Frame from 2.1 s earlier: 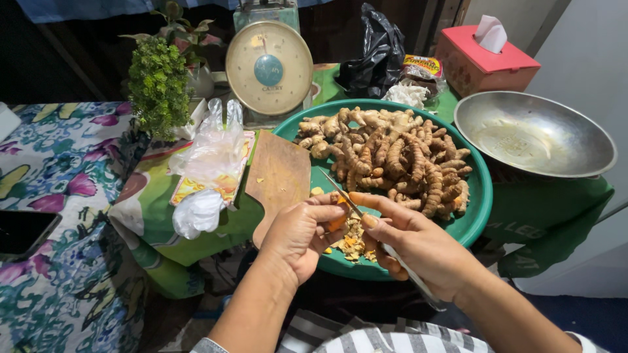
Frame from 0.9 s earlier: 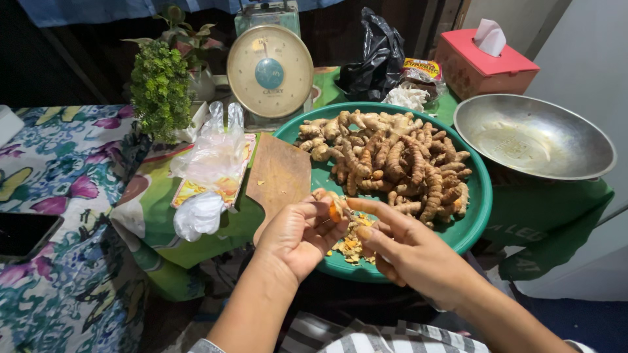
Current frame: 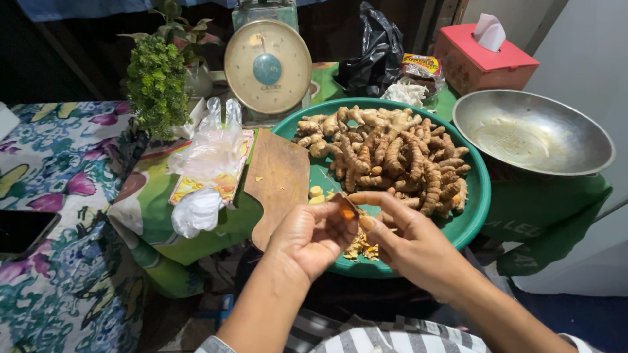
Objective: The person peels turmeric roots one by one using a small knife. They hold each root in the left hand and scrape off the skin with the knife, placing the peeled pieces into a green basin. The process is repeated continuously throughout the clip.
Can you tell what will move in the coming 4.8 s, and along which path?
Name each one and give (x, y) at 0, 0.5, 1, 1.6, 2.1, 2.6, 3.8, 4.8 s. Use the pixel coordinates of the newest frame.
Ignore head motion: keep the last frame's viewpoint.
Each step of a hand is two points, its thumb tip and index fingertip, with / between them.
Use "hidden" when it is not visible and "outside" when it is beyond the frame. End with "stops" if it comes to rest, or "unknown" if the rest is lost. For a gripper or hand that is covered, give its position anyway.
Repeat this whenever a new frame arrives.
small steel knife: (369, 222) (367, 227) (366, 228) (366, 226) (370, 223) (370, 223) (392, 233) (380, 232)
left hand: (335, 202)/(340, 198) (327, 198)/(328, 200) (327, 198)/(327, 201) (328, 196)/(328, 200) (334, 204)/(338, 205) (334, 203)/(337, 202) (338, 193)/(339, 197) (343, 203)/(341, 199)
right hand: (363, 220)/(347, 200) (360, 231)/(341, 200) (356, 232)/(342, 207) (359, 227)/(341, 203) (357, 222)/(345, 204) (357, 224)/(345, 206) (379, 209)/(361, 200) (366, 215)/(354, 204)

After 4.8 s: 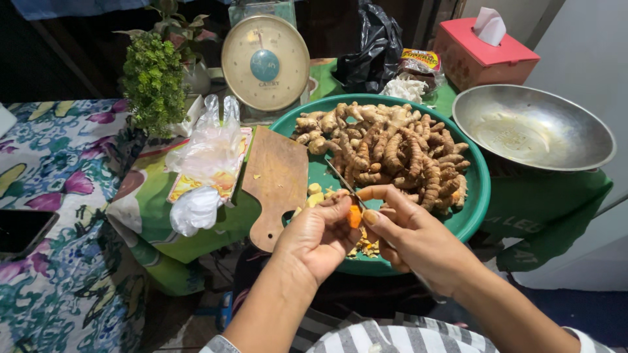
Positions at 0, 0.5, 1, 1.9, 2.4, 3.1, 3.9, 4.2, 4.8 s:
small steel knife: (381, 228) (394, 232) (398, 217) (377, 231) (377, 220) (406, 207) (409, 217) (394, 225) (381, 223)
small orange turmeric root: (352, 213) (360, 211) (341, 200) (338, 199) (348, 201) (376, 193) (345, 190) (351, 195) (346, 194)
left hand: (343, 199)/(341, 196) (350, 197)/(356, 196) (328, 196)/(334, 186) (328, 193)/(332, 196) (337, 198)/(343, 191) (369, 189)/(372, 182) (336, 187)/(341, 180) (338, 198)/(346, 177) (336, 197)/(342, 180)
right hand: (366, 212)/(354, 200) (383, 204)/(369, 196) (383, 206)/(373, 176) (364, 227)/(344, 196) (366, 220)/(348, 192) (398, 198)/(380, 185) (408, 183)/(380, 202) (378, 199)/(371, 208) (374, 208)/(359, 188)

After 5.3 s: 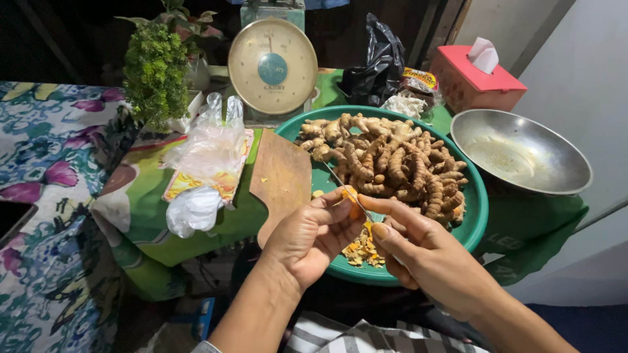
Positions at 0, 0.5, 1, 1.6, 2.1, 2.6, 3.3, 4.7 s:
small steel knife: (379, 229) (382, 231) (411, 242) (417, 243) (393, 240) (383, 234) (398, 236) (389, 233)
small orange turmeric root: (351, 203) (359, 215) (381, 226) (380, 217) (362, 216) (352, 218) (361, 218) (364, 218)
left hand: (345, 202)/(350, 192) (352, 213)/(354, 201) (375, 223)/(377, 214) (376, 219)/(376, 203) (355, 222)/(358, 198) (347, 215)/(345, 203) (358, 213)/(354, 201) (361, 212)/(360, 209)
right hand: (378, 222)/(357, 201) (378, 224)/(362, 205) (401, 216)/(388, 216) (417, 238)/(394, 207) (389, 234)/(370, 207) (376, 230)/(358, 216) (396, 219)/(375, 206) (388, 231)/(368, 211)

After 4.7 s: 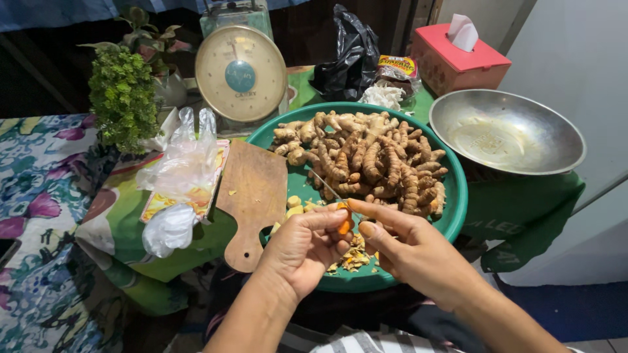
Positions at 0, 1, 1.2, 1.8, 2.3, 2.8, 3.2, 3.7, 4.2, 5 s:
small steel knife: (369, 231) (383, 234) (384, 234) (382, 234) (377, 226) (374, 231) (392, 228) (376, 226) stops
small orange turmeric root: (343, 218) (358, 230) (361, 233) (347, 215) (348, 215) (347, 214) (349, 213) (351, 218) (347, 215) (343, 220)
left hand: (339, 212)/(339, 208) (354, 226)/(356, 214) (356, 228)/(365, 218) (341, 217)/(351, 201) (344, 214)/(347, 204) (345, 217)/(345, 202) (344, 210)/(343, 202) (343, 210)/(345, 203) (344, 209)/(345, 202) (334, 215)/(338, 205)
right hand: (367, 229)/(348, 210) (372, 215)/(364, 215) (376, 215)/(365, 219) (371, 218)/(357, 208) (371, 227)/(358, 192) (369, 232)/(354, 198) (386, 213)/(369, 200) (362, 225)/(354, 199) (367, 215)/(351, 197) (355, 218)/(345, 203)

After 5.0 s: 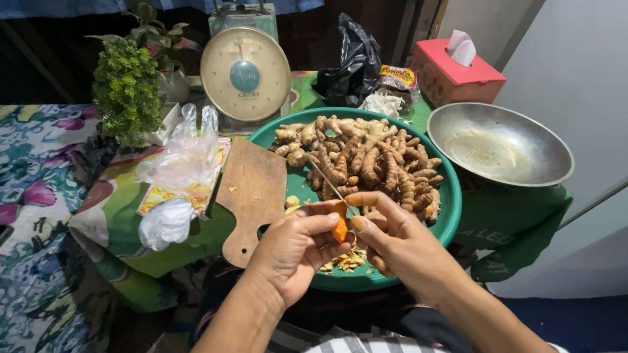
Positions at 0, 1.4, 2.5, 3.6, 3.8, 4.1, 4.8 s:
small steel knife: (368, 227) (363, 233) (371, 242) (364, 232) (377, 232) (376, 234) (355, 233)
small orange turmeric root: (339, 222) (332, 207) (339, 211) (336, 209) (341, 213) (335, 212) (325, 207)
left hand: (331, 216)/(335, 207) (324, 216)/(325, 199) (330, 214)/(327, 199) (329, 211)/(333, 195) (332, 214)/(334, 198) (325, 209)/(329, 196) (316, 210)/(319, 196)
right hand: (352, 219)/(342, 205) (355, 230)/(338, 205) (366, 205)/(349, 204) (354, 228)/(337, 203) (364, 212)/(347, 198) (365, 217)/(357, 224) (350, 240)/(334, 208)

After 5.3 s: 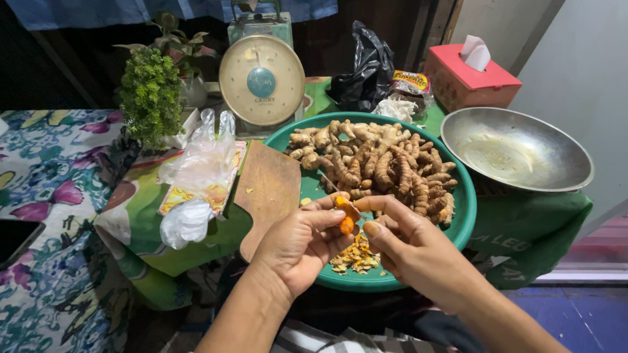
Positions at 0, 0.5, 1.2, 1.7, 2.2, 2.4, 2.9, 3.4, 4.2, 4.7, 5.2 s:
small steel knife: (372, 227) (370, 229) (392, 241) (370, 229) (371, 234) (371, 235) (369, 236) (383, 223) (396, 228) (415, 237) (447, 244)
small orange turmeric root: (344, 215) (341, 218) (345, 224) (341, 223) (336, 231) (336, 232) (329, 232) (333, 226) (295, 221) (304, 233) (312, 244)
left hand: (338, 213)/(341, 200) (333, 215)/(342, 201) (337, 212)/(347, 204) (335, 214)/(343, 203) (338, 219)/(341, 213) (338, 219)/(338, 215) (338, 224)/(338, 215) (327, 214)/(330, 208) (292, 219)/(290, 206) (326, 213)/(321, 198) (336, 171)/(335, 165)
right hand: (365, 224)/(349, 211) (361, 234)/(347, 208) (377, 212)/(361, 198) (361, 234)/(348, 205) (360, 236)/(346, 211) (357, 237)/(347, 220) (356, 234)/(342, 210) (375, 209)/(361, 203) (380, 225)/(379, 199) (394, 240)/(395, 244) (413, 235)/(420, 249)

